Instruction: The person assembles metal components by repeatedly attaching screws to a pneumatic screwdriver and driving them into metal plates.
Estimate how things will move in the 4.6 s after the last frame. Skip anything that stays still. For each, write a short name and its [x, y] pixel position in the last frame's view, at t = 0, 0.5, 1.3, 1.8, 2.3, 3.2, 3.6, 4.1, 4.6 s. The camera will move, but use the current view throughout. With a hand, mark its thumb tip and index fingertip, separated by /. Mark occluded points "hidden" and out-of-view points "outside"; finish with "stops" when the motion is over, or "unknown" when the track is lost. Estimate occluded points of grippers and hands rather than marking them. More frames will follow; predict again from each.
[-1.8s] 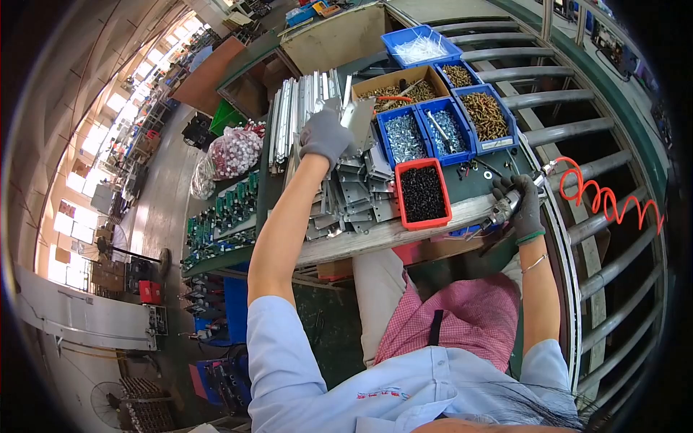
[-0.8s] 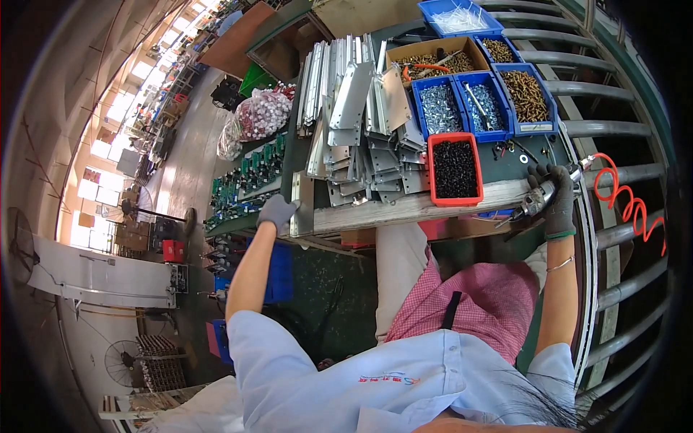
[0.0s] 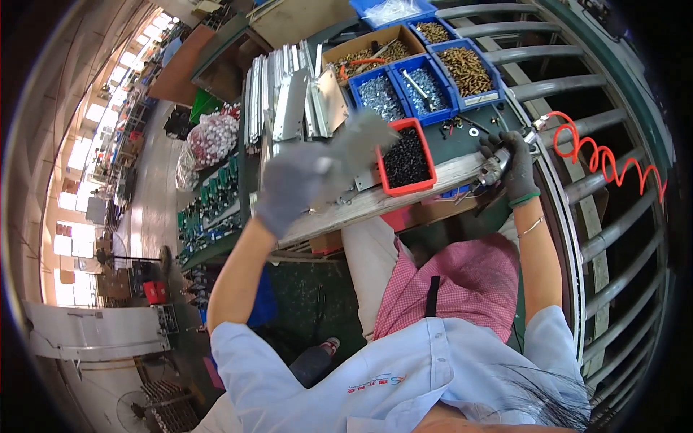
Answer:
pneumatic screwdriver with orange coiled hose: [500, 161] [502, 165] [498, 160] [499, 159] [500, 161] [524, 252] [529, 267] [529, 262] [518, 261]
gray metal plate with holes: [352, 152] [395, 161] stops
left hand: [330, 163]/[329, 154] [389, 114]/[386, 113] [375, 99]/[374, 100] [391, 118]/[401, 107] [386, 190]/[397, 172] [431, 256]/[442, 249] [429, 262]/[439, 257] [431, 257]/[443, 264] [430, 253]/[443, 264]
right hand: [511, 132]/[503, 136] [511, 136]/[503, 140] [506, 137]/[499, 138] [508, 135]/[500, 139] [511, 135]/[502, 138] [525, 248]/[529, 217] [521, 269]/[531, 231] [528, 268]/[534, 228] [526, 264]/[537, 223]

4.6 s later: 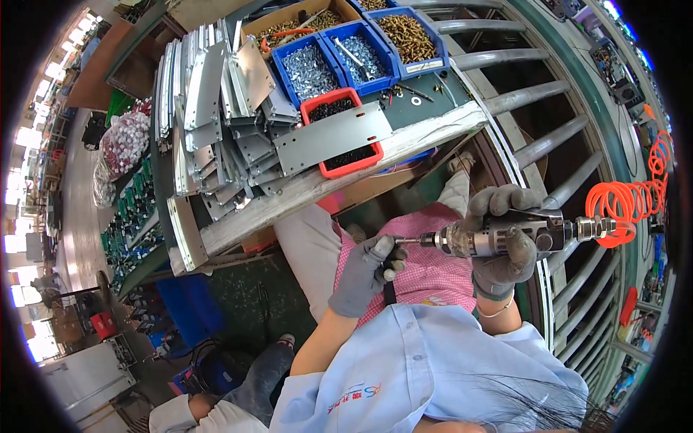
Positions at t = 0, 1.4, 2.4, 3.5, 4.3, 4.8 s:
pneumatic screwdriver with orange coiled hose: [505, 237] [445, 52] [380, 49] [482, 232] [480, 247] [488, 231]
left hand: [384, 236]/[398, 246] [368, 122]/[368, 114] [370, 122]/[369, 116] [361, 197]/[371, 192] [366, 192]/[376, 184] [369, 174]/[381, 168]
right hand: [516, 240]/[520, 194] [426, 39]/[417, 29] [348, 32]/[361, 37] [475, 235]/[490, 195] [467, 256]/[489, 213] [479, 238]/[503, 190]

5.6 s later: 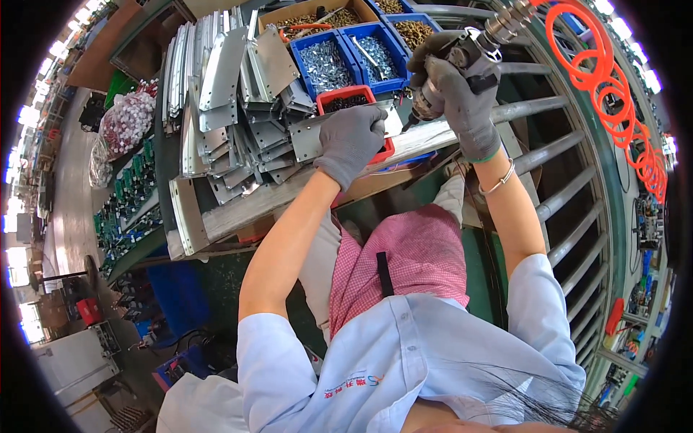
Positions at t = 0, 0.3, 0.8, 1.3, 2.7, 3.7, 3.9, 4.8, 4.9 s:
pneumatic screwdriver with orange coiled hose: [457, 67] [429, 55] [524, 185] [497, 240] [505, 162] [425, 98] [393, 82] [304, 53] [306, 52]
gray metal plate with holes: [319, 135] [319, 135] [319, 135] [319, 135] [319, 135] [353, 134] [361, 137] [366, 132] [368, 132]
left hand: [380, 123]/[382, 116] [380, 122]/[382, 116] [370, 175]/[378, 158] [387, 231]/[396, 233] [371, 160]/[377, 150] [339, 160]/[337, 175] [343, 157]/[348, 175] stops
right hand: [437, 62]/[426, 49] [406, 53]/[401, 48] [489, 172]/[497, 139] [485, 241]/[494, 213] [498, 151]/[496, 113] [407, 91]/[401, 69] [363, 83]/[356, 69] [274, 76]/[282, 58] [273, 77]/[281, 59]

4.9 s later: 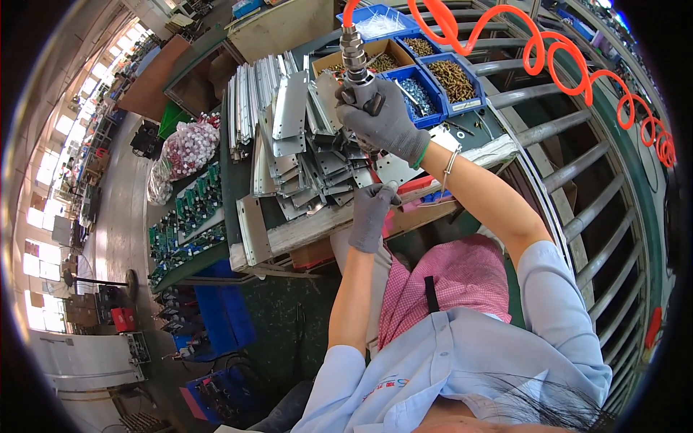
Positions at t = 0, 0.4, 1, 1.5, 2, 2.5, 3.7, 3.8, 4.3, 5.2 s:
pneumatic screwdriver with orange coiled hose: [362, 94] [348, 99] [496, 178] [513, 213] [488, 166] [447, 137] [467, 141] [530, 191] [564, 243] [553, 235]
gray metal plate with holes: [414, 158] [414, 158] [416, 156] [416, 156] [416, 156] [402, 162] [394, 163] [383, 142] [331, 96] [326, 101]
left hand: [395, 183]/[397, 199] [392, 182]/[395, 199] [403, 230]/[413, 221] [412, 223]/[422, 228] [396, 193]/[395, 185] [377, 166]/[363, 174] [367, 160]/[365, 178] [341, 152]/[345, 167] [324, 117]/[328, 122] [244, 224]/[236, 230]
right hand: [339, 113]/[343, 99] [333, 120]/[336, 107] [465, 180]/[461, 145] [511, 214]/[516, 181] [487, 155]/[480, 125] [438, 122]/[434, 107] [433, 146]/[421, 119] [509, 194]/[502, 153] [562, 261]/[566, 216] [561, 237]/[568, 203]

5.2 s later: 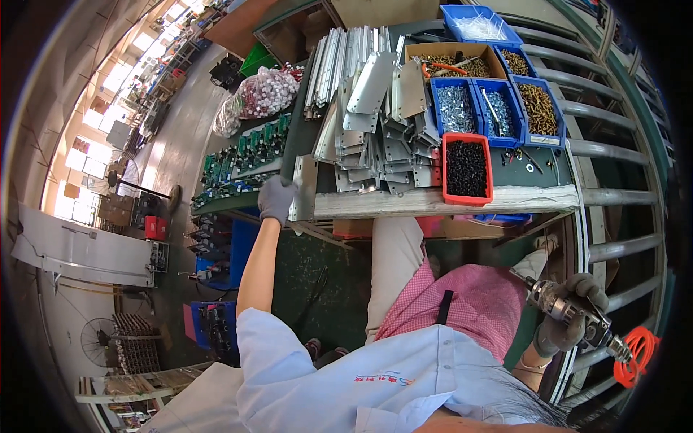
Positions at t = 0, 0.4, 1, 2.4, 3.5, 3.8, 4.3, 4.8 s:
pneumatic screwdriver with orange coiled hose: [570, 312] [568, 314] [572, 332] [560, 312] [558, 141] [544, 124] [529, 104] [594, 245]
gray metal plate with holes: [303, 188] [297, 186] [464, 172] stops
left hand: [299, 179]/[289, 182] [289, 179]/[283, 181] [451, 155]/[444, 151] [473, 263]/[480, 270] [495, 172]/[494, 165] [495, 174]/[493, 169] [495, 174]/[493, 170] [475, 190]/[490, 192]
right hand: [576, 318]/[598, 287] [572, 321]/[594, 288] [570, 341]/[589, 309] [556, 322]/[571, 290] [540, 129]/[542, 117] [523, 113]/[525, 104] [509, 99]/[513, 94] [583, 244]/[601, 198]

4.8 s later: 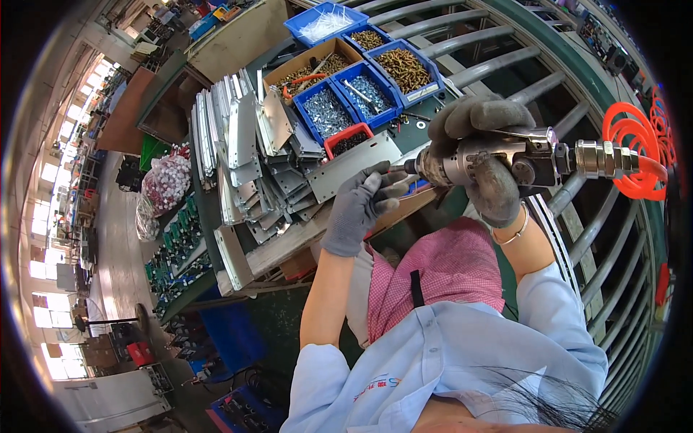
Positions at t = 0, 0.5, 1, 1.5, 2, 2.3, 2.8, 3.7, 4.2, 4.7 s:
pneumatic screwdriver with orange coiled hose: [500, 160] [487, 167] [447, 94] [427, 90] [401, 85] [398, 81] [488, 109] [560, 234] [545, 242] [537, 224]
left hand: [374, 176]/[390, 169] [370, 167]/[391, 179] [390, 162]/[383, 145] [398, 169]/[386, 143] [399, 170]/[387, 146] [399, 169]/[387, 146] [383, 151]/[375, 119] [317, 99]/[319, 102] [324, 89]/[324, 89] [382, 216]/[392, 207]
right hand: [486, 167]/[482, 112] [474, 167]/[470, 119] [433, 81]/[424, 72] [401, 97]/[397, 88] [376, 96]/[380, 89] [374, 97]/[378, 89] [451, 117]/[445, 83] [566, 243]/[569, 204] [551, 253]/[554, 208] [549, 237]/[550, 192]

